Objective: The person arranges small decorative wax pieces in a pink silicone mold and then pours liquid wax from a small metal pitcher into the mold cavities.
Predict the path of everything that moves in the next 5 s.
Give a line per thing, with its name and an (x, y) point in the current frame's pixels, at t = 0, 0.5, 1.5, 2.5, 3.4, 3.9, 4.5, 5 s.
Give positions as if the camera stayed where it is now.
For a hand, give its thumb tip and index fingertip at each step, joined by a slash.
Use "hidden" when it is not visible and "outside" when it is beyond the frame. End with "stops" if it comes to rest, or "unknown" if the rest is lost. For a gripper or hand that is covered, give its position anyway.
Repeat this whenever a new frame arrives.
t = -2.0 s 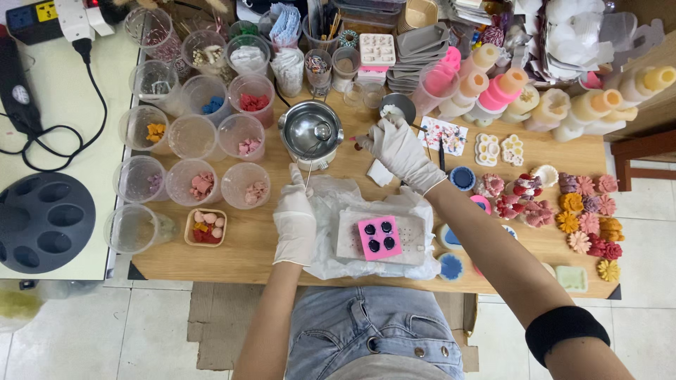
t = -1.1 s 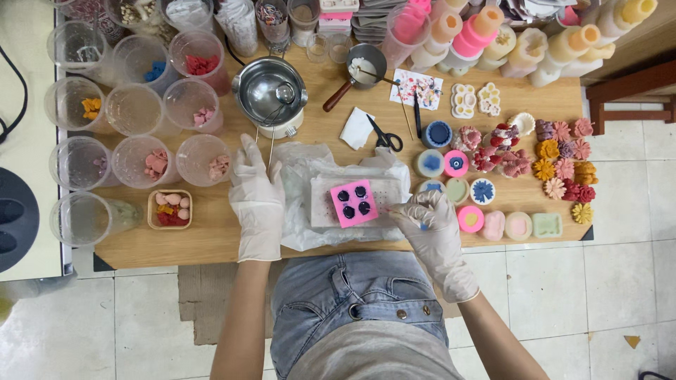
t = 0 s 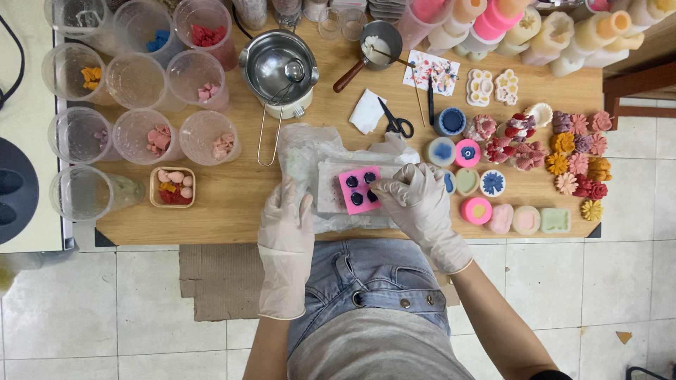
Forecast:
thin pink craft tool: (377, 190) (377, 190) (376, 190) (383, 169) (314, 66) (357, 62) (392, 175) (399, 182)
left hand: (307, 199)/(291, 175) (306, 201)/(288, 177) (305, 200)/(287, 177) (281, 155)/(250, 130) (280, 127)/(255, 98) (277, 125)/(256, 97) (291, 143)/(254, 112) (327, 205)/(310, 180)
right hand: (377, 193)/(378, 187) (376, 194)/(378, 187) (374, 197)/(377, 190) (396, 171)/(392, 166) (335, 75)/(319, 66) (363, 76)/(364, 70) (403, 186)/(402, 173) (409, 196)/(416, 188)

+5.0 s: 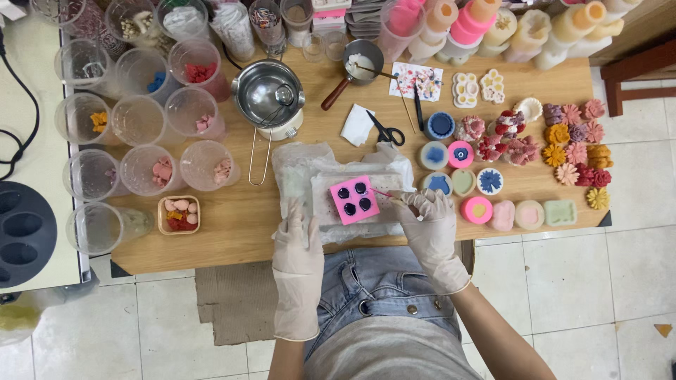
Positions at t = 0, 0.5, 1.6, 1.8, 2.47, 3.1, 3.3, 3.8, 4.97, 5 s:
thin pink craft tool: (386, 194) (385, 204) (381, 198) (381, 196) (374, 188) (365, 142) (318, 99) (289, 81) (317, 83) (323, 81)
left hand: (316, 222)/(299, 200) (323, 226)/(302, 203) (317, 225)/(296, 199) (317, 224)/(297, 200) (316, 222)/(296, 199) (290, 195)/(265, 176) (281, 157)/(245, 131) (270, 152)/(250, 126) (277, 144)/(252, 124) (276, 143)/(252, 123)
right hand: (396, 207)/(402, 199) (387, 215)/(389, 204) (386, 207)/(388, 200) (387, 204)/(388, 198) (387, 199)/(390, 193) (382, 146)/(378, 150) (336, 104)/(343, 113) (305, 87)/(322, 87) (351, 98)/(345, 91) (354, 97)/(351, 91)

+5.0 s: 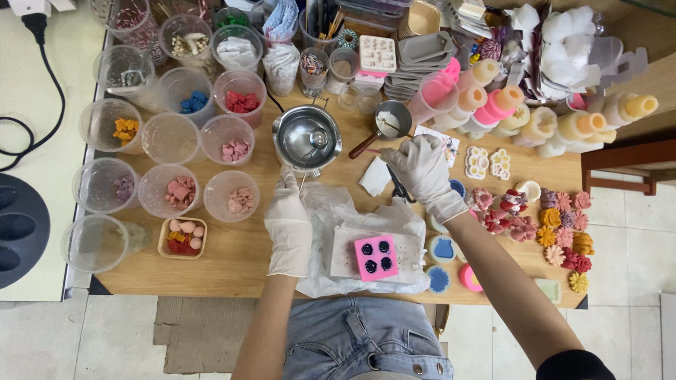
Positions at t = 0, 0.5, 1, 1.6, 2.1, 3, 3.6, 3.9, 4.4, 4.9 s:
thin pink craft tool: (377, 152) (407, 154) (431, 156) (427, 183) stops
folded white tissue: (375, 176) (375, 176) (375, 176) (375, 185) (438, 176) (420, 270) stops
left hand: (302, 189)/(282, 166) (303, 191)/(283, 165) (324, 210)/(298, 180) (318, 272)/(301, 247) (322, 276)/(310, 250) (337, 288)/(328, 263) (330, 290)/(321, 264) stops
right hand: (389, 161)/(387, 154) (446, 158)/(447, 156) (427, 165)/(430, 153) (380, 174)/(375, 166) (437, 178)/(444, 173) (407, 272)/(414, 268) (407, 271)/(413, 267) (410, 267)/(416, 264) (407, 272)/(412, 268) (408, 272)/(415, 266)

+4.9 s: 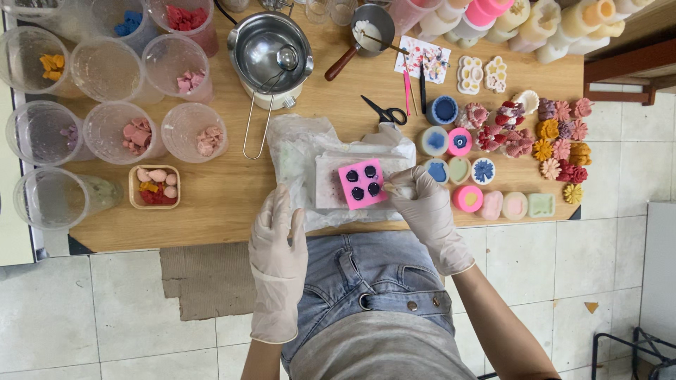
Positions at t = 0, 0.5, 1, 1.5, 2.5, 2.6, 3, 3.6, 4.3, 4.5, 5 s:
folded white tissue: (400, 190) (402, 190) (400, 175) (391, 178) (395, 180) (397, 178) (401, 176) (406, 192) (399, 185) (399, 179) (396, 166)
right hand: (388, 190)/(395, 183) (393, 192)/(396, 182) (391, 174)/(395, 169) (388, 180)/(387, 171) (388, 180)/(391, 171) (389, 183)/(393, 170) (391, 180)/(398, 173) (394, 195)/(405, 190) (387, 187)/(394, 181) (386, 181)/(394, 176) (383, 166)/(394, 160)

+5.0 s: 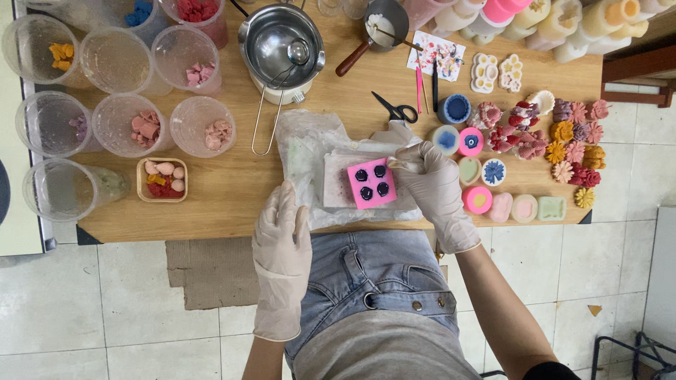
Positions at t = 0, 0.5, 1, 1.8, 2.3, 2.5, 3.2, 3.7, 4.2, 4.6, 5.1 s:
folded white tissue: (405, 165) (410, 148) (426, 189) (391, 165) (360, 157) (359, 157) (368, 161) (372, 162) (373, 165) (374, 171) (378, 171)
left hand: (305, 210)/(288, 183) (304, 209)/(292, 184) (309, 213)/(296, 184) (307, 221)/(291, 195) (303, 220)/(290, 196) stops
right hand: (392, 164)/(403, 159) (397, 148)/(405, 145) (415, 193)/(423, 178) (392, 166)/(395, 160) (361, 164)/(353, 153) (361, 166)/(351, 156) (367, 167)/(360, 157) (371, 168)/(366, 155) (374, 169)/(372, 158) (374, 177)/(370, 167) (376, 172)/(380, 164)

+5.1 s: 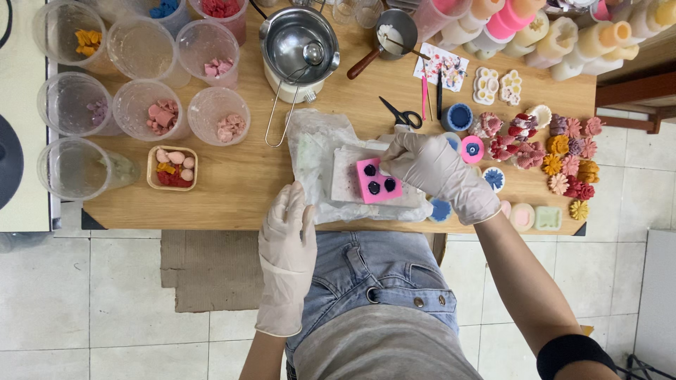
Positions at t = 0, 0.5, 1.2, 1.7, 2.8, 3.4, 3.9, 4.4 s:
folded white tissue: (388, 167) (385, 174) (389, 170) (387, 175) (370, 176) (407, 173) (392, 171) (415, 160)
right hand: (386, 168)/(390, 160) (383, 179)/(390, 173) (387, 179)/(392, 170) (386, 184)/(383, 173) (371, 185)/(371, 177) (406, 190)/(407, 181) (392, 178)/(392, 171) (412, 170)/(416, 164)

